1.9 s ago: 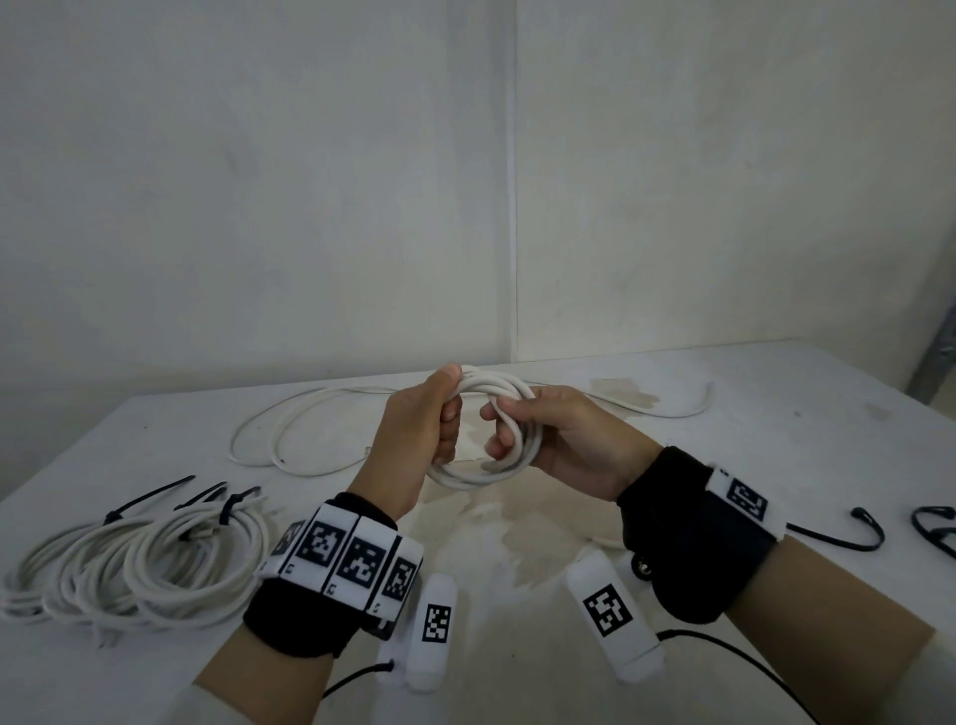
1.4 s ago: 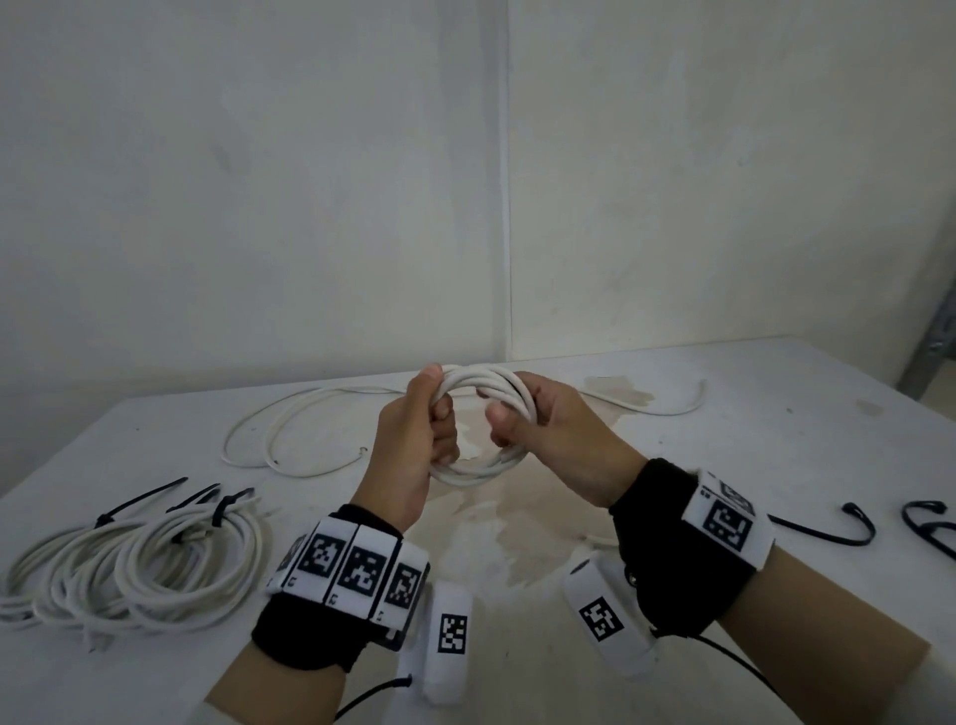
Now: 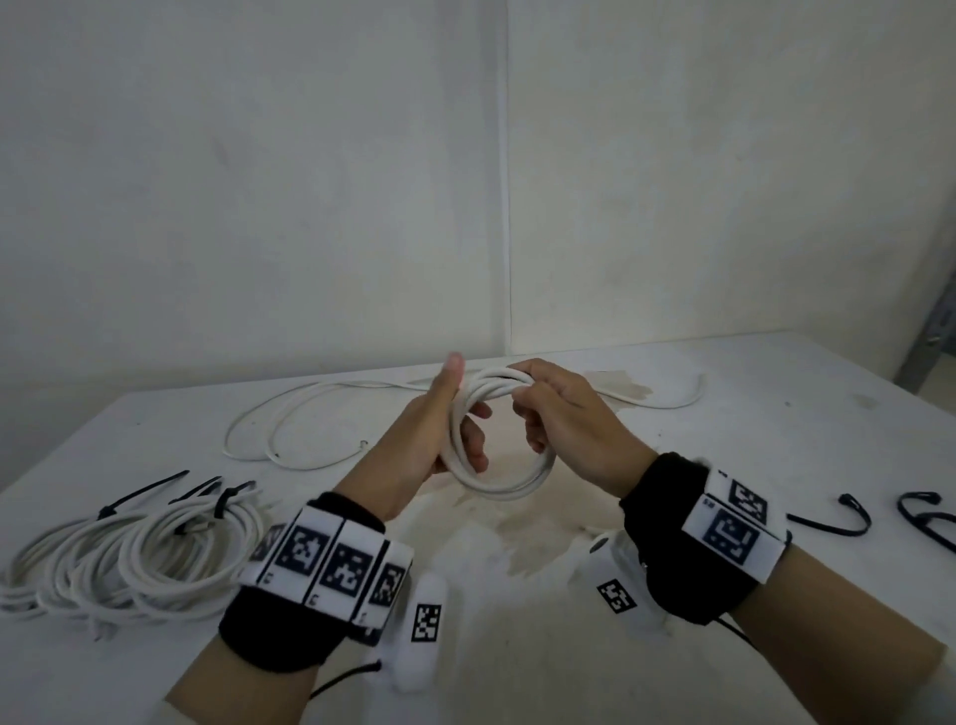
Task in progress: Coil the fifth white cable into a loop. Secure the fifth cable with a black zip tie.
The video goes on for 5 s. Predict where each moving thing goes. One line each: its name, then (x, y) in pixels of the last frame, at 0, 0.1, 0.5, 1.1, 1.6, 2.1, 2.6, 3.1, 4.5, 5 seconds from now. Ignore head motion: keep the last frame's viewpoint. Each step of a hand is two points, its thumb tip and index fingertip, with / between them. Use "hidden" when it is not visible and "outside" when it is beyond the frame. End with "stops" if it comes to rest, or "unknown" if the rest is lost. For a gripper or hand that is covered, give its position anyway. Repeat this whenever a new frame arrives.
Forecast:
white cable: (493, 377) (502, 369) (497, 353) (547, 506) (571, 497) (585, 494) (587, 493) (635, 498) (700, 502) (611, 485)
black zip tie: (842, 531) (842, 531) (842, 531) (842, 531) (842, 531) (842, 531) (842, 531) hidden (834, 486) (704, 444)
left hand: (462, 356)/(490, 416) (492, 366)/(497, 409) (472, 374)/(489, 421) (529, 382)/(534, 434) (543, 383)/(550, 432) (568, 375)/(565, 420) (575, 388)/(565, 426) (631, 386)/(639, 423) (661, 398)/(671, 429) (577, 387)/(584, 422)
right hand: (517, 389)/(497, 396) (519, 378)/(501, 390) (531, 355)/(513, 388) (541, 377)/(524, 384) (565, 389)/(549, 362) (580, 403)/(589, 390) (595, 389)/(593, 396) (646, 391)/(646, 397) (829, 501)/(821, 497) (666, 416)/(658, 404)

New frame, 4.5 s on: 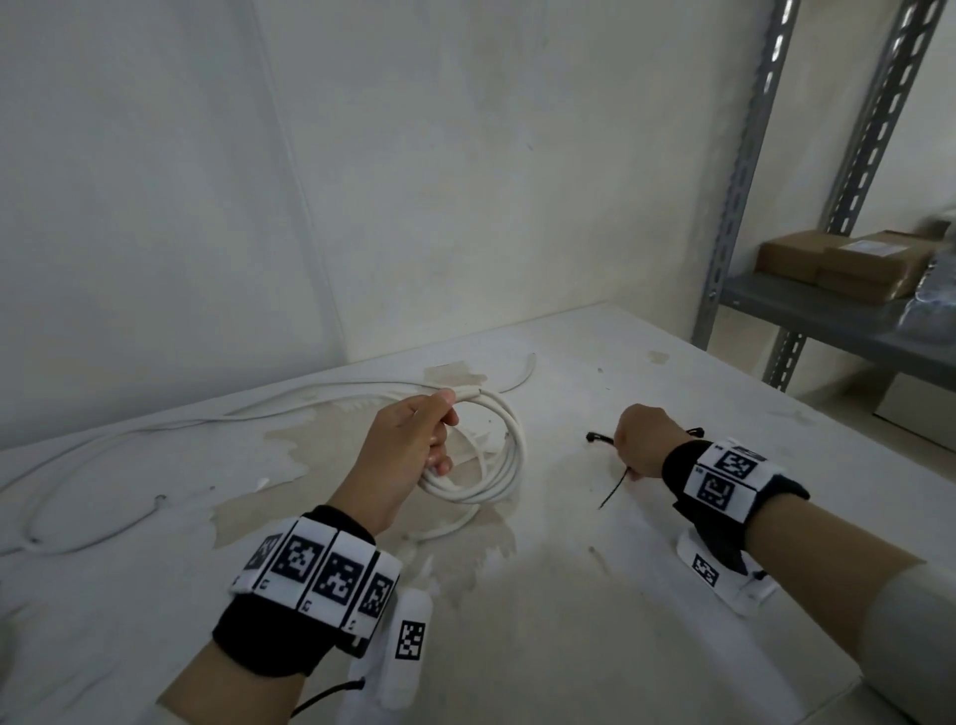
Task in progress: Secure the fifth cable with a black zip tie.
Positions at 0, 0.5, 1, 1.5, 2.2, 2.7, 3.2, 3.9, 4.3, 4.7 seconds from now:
white cable: (490, 489) (407, 492) (325, 510) (331, 530) (340, 522) (351, 529) (347, 535) (333, 535) (332, 538) (321, 541)
black zip tie: (615, 442) (455, 439) (325, 485) (299, 482) (265, 436) (276, 437) (261, 442) (236, 443) (235, 444) (222, 440)
left hand: (447, 393)/(456, 424) (362, 397)/(372, 433) (289, 409)/(302, 443) (319, 423)/(317, 398) (307, 412)/(334, 413) (306, 407)/(349, 411) (287, 402)/(335, 423) (274, 402)/(316, 431) stops
right hand: (622, 454)/(618, 451) (455, 410)/(445, 400) (359, 457)/(343, 443) (339, 439)/(360, 424) (322, 433)/(316, 450) (328, 426)/(343, 460) (323, 435)/(338, 465) (306, 435)/(326, 468) (304, 434)/(324, 468) (289, 429)/(294, 454)

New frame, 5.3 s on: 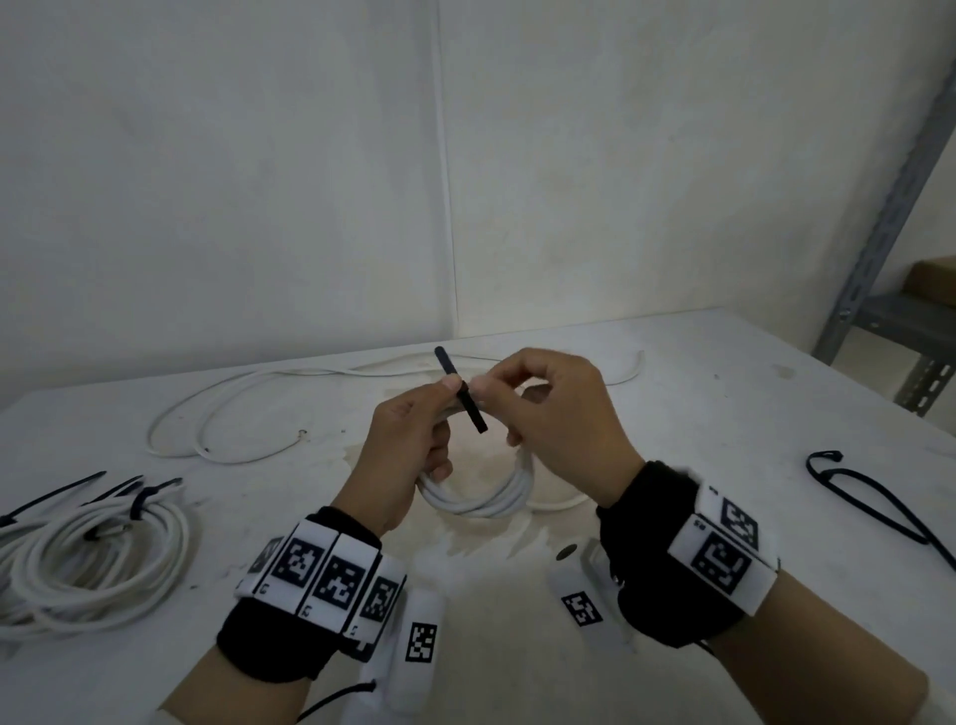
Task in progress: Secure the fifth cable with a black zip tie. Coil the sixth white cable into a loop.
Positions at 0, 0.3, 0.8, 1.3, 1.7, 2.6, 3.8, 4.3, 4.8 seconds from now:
white cable: (481, 508) (490, 526) (500, 527) (481, 528) (465, 517) (175, 558) (111, 526) stops
black zip tie: (463, 393) (485, 414) (502, 375) (496, 357) (482, 335) (181, 433) hidden hidden hidden
white cable: (391, 375) (391, 375) (391, 375) (391, 375) (391, 375) (391, 375) (391, 375) (379, 390) (396, 344)
left hand: (455, 376)/(476, 409) (479, 391)/(500, 423) (498, 385)/(508, 420) (489, 403)/(497, 422) (475, 385)/(480, 412) (174, 475)/(191, 462) (231, 384)/(223, 377) unknown
right hand: (473, 374)/(478, 390) (476, 368)/(470, 391) (513, 321)/(507, 349) (477, 363)/(493, 380) (465, 337)/(478, 358) (241, 468)/(242, 444) (375, 378)/(393, 364) (387, 386)/(386, 380) (412, 348)/(408, 353)

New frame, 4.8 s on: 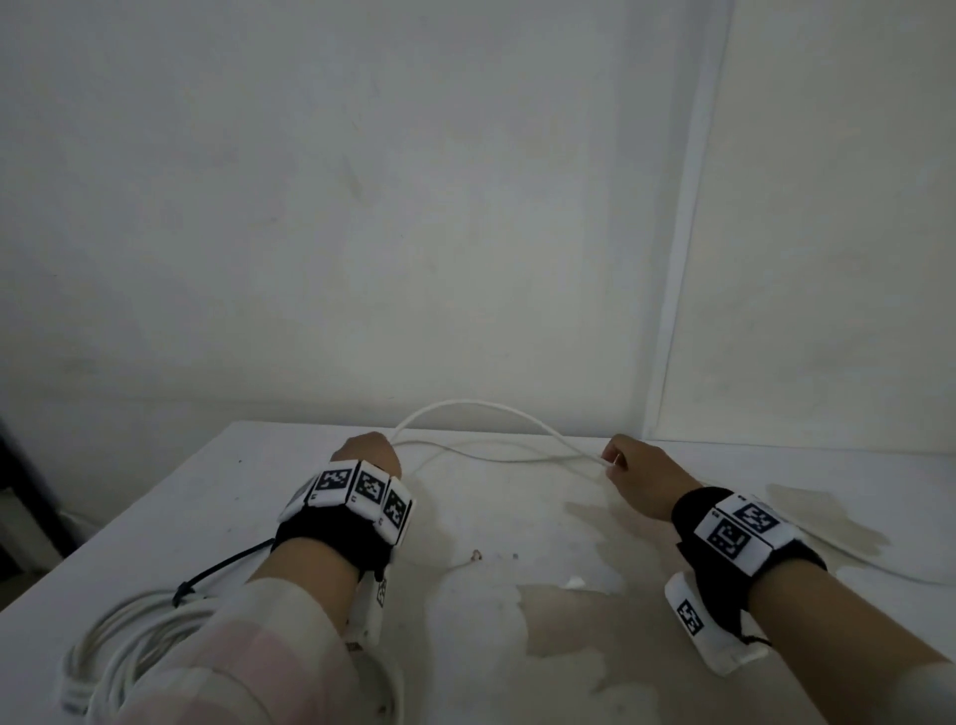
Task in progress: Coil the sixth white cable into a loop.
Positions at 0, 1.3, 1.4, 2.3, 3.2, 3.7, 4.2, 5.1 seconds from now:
white cable: (597, 459) (715, 596) (712, 602) (691, 718) (698, 691) (719, 697) (737, 709) (720, 687)
left hand: (375, 458)/(371, 464) (561, 489)/(585, 451) (570, 488)/(589, 475) (609, 542)/(644, 599) (606, 558)/(628, 608) (607, 547)/(634, 591) (579, 609)/(605, 616) (581, 555)/(575, 557)
right hand: (612, 462)/(607, 470) (763, 579)/(737, 585) (759, 584)/(715, 584) (619, 536)/(586, 534) (643, 540)/(643, 585) (652, 545)/(634, 588) (678, 534)/(685, 582) (671, 552)/(675, 598)

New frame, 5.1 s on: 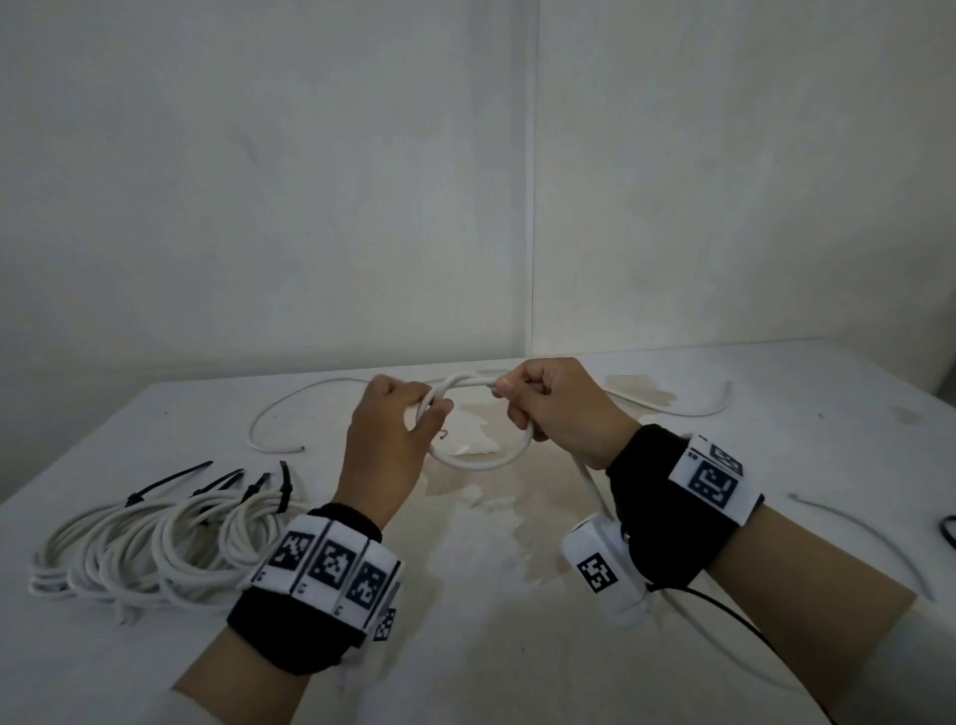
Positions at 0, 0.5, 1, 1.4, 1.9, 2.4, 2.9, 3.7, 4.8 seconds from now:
white cable: (523, 447) (537, 448) (539, 434) (512, 355) (467, 390) (463, 359) (525, 437) (533, 443) (417, 354)
left hand: (441, 391)/(439, 397) (461, 397)/(453, 428) (454, 368)/(478, 404) (367, 346)/(387, 372) (332, 339)/(350, 369) (432, 361)/(449, 401) (462, 372)/(479, 416) (462, 377)/(462, 421) (323, 327)/(331, 352)
right hand: (495, 378)/(495, 400) (522, 371)/(525, 396) (530, 354)/(529, 377) (563, 374)/(560, 377) (544, 417)/(548, 407) (453, 399)/(451, 411) (483, 358)/(491, 364) (487, 355)/(504, 384) (515, 448)/(497, 429)

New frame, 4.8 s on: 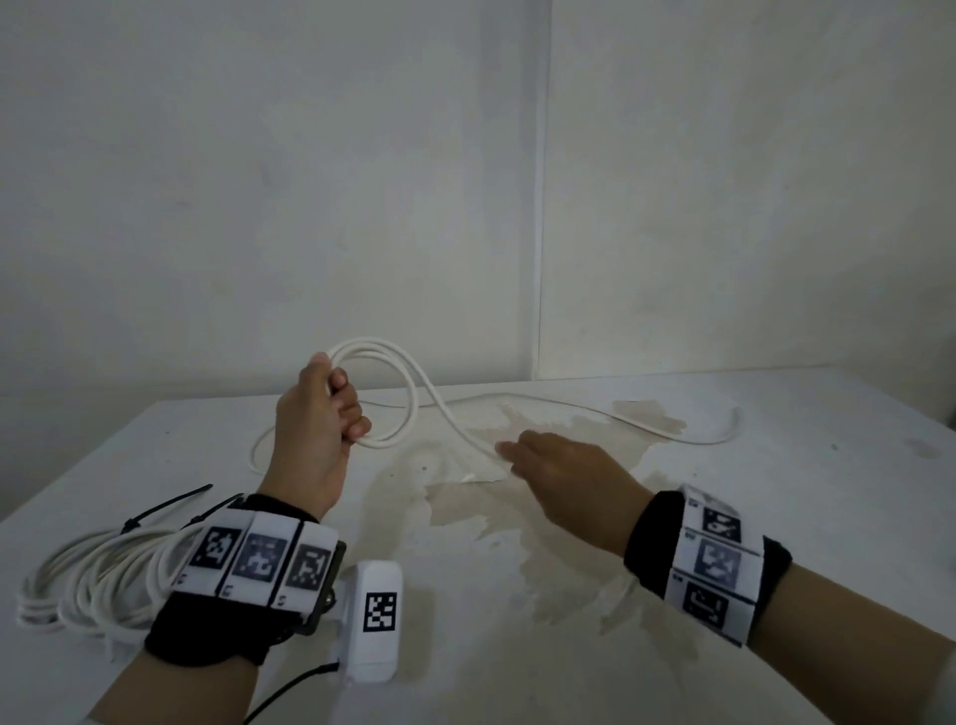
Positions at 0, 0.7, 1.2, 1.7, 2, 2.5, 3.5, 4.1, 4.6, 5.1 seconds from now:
white cable: (426, 383) (478, 536) (535, 502) (531, 470) (527, 479) (528, 490) (503, 411) (529, 555) (537, 581) (551, 550)
left hand: (331, 354)/(339, 381) (475, 457)/(489, 476) (480, 420)/(478, 479) (451, 395)/(446, 445) (446, 397)/(442, 447) (445, 405)/(443, 457) (440, 426)/(452, 473) (490, 403)/(489, 462) (502, 421)/(521, 501) (517, 421)/(533, 476)
right hand: (523, 480)/(506, 460) (458, 495)/(492, 461) (517, 405)/(515, 410) (523, 400)/(510, 435) (503, 440)/(497, 436) (502, 437)/(484, 440) (520, 423)/(498, 418) (525, 424)/(509, 440) (526, 441)/(522, 470) (571, 430)/(554, 456)

